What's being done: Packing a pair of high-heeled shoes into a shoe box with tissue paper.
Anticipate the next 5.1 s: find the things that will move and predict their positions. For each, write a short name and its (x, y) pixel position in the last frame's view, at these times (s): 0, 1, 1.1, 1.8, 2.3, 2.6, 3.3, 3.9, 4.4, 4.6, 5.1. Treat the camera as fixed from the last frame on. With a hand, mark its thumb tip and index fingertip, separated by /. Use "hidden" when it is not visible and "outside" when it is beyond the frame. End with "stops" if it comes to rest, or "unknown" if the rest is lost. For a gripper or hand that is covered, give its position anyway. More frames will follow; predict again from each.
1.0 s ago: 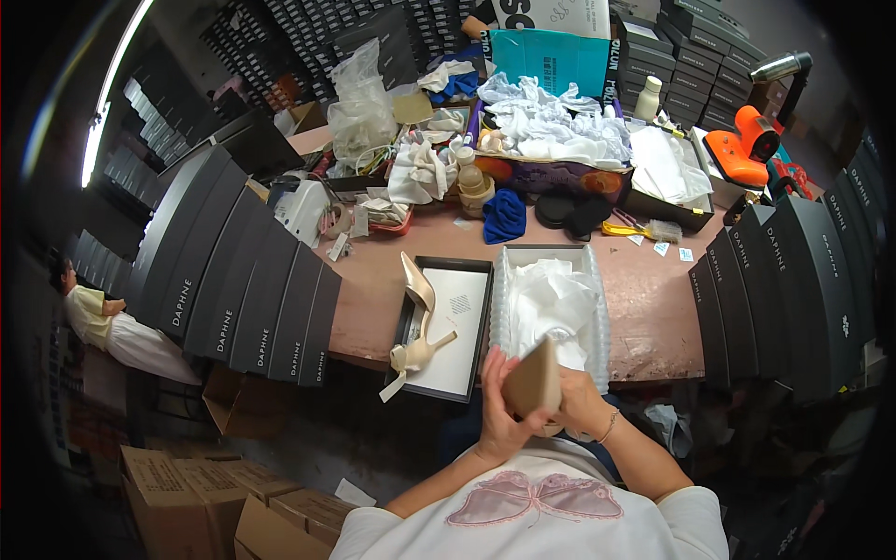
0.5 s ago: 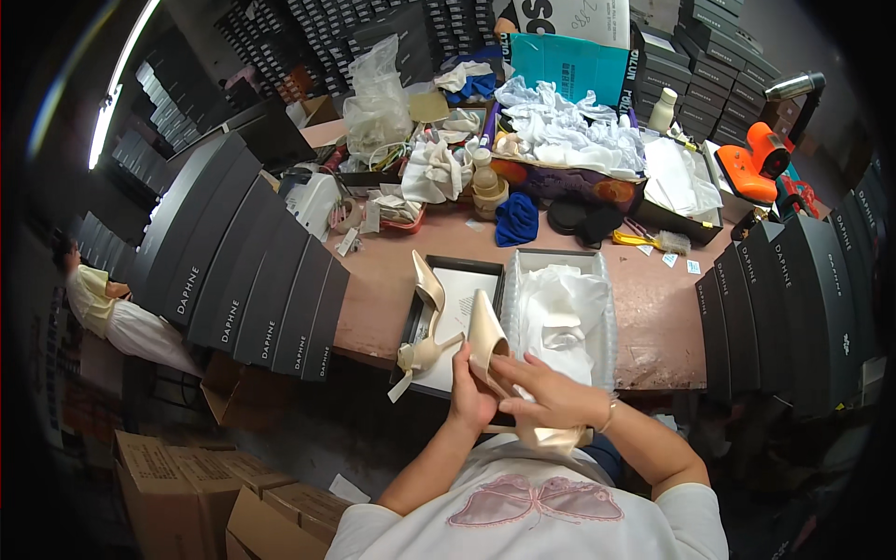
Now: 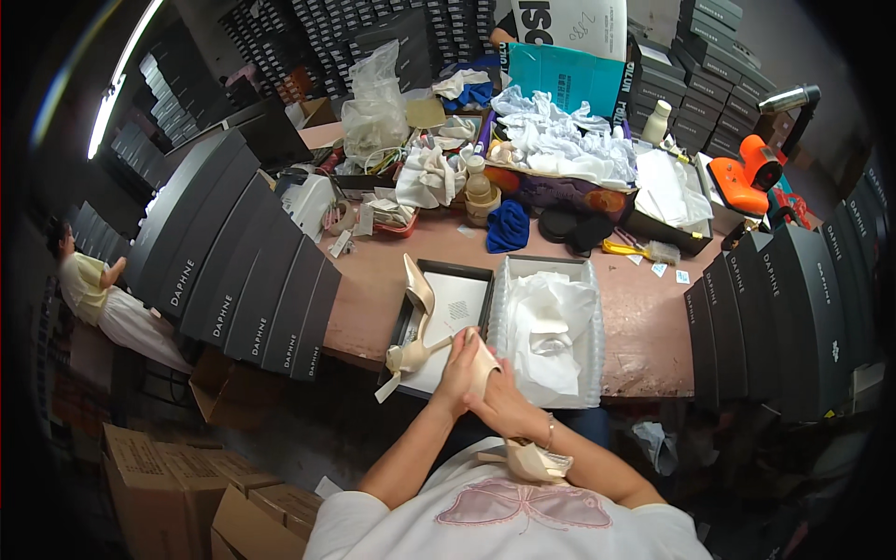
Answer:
cream satin high-heeled shoe: (493, 399) (481, 406) (480, 406) (479, 411) (489, 399) (480, 395) (487, 388) (488, 396) (488, 394) (490, 393) (509, 390)
white foam toe insert: (550, 333) (550, 333) (550, 333) (551, 322) (515, 377) (502, 375) (493, 376) (509, 367) (498, 364) (491, 365) hidden
crumpled white tissue wad: hidden hidden hidden hidden (551, 340) (551, 340) (551, 340) (551, 340) (551, 340) (550, 331) (507, 356)
left hand: (470, 333)/(477, 327) (459, 348)/(461, 336) (458, 347)/(461, 334) (442, 366)/(482, 366) (494, 385)/(497, 373) (485, 380)/(490, 373) (462, 366)/(482, 361) (463, 373)/(490, 372) (488, 379)/(499, 374) (485, 373)/(505, 375) (490, 361)/(515, 359)
right hand: (460, 399)/(465, 363) (447, 407)/(451, 369) (447, 405)/(451, 368) (548, 340)/(546, 328) (526, 398)/(524, 371) (529, 399)/(511, 374) (501, 409)/(500, 402) (495, 412)/(493, 400) (530, 356)/(527, 340) (547, 343)/(544, 325) (510, 383)/(508, 358)

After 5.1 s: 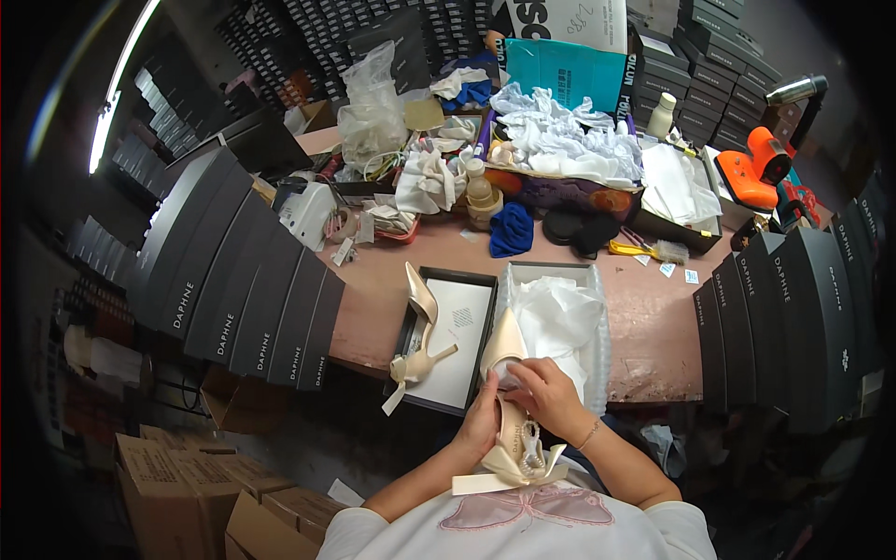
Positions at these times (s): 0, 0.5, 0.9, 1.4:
cream satin high-heeled shoe: (512, 402) (557, 364) (553, 368) (551, 370)
crumpled white tissue wad: (508, 372) (556, 323) hidden hidden
left hand: (493, 372)/(519, 369) (525, 347)/(526, 338) (453, 174)/(448, 170) (437, 184)/(428, 182)
right hand: (514, 395)/(511, 371) (547, 349)/(561, 297) (540, 355)/(540, 320) (538, 354)/(540, 319)

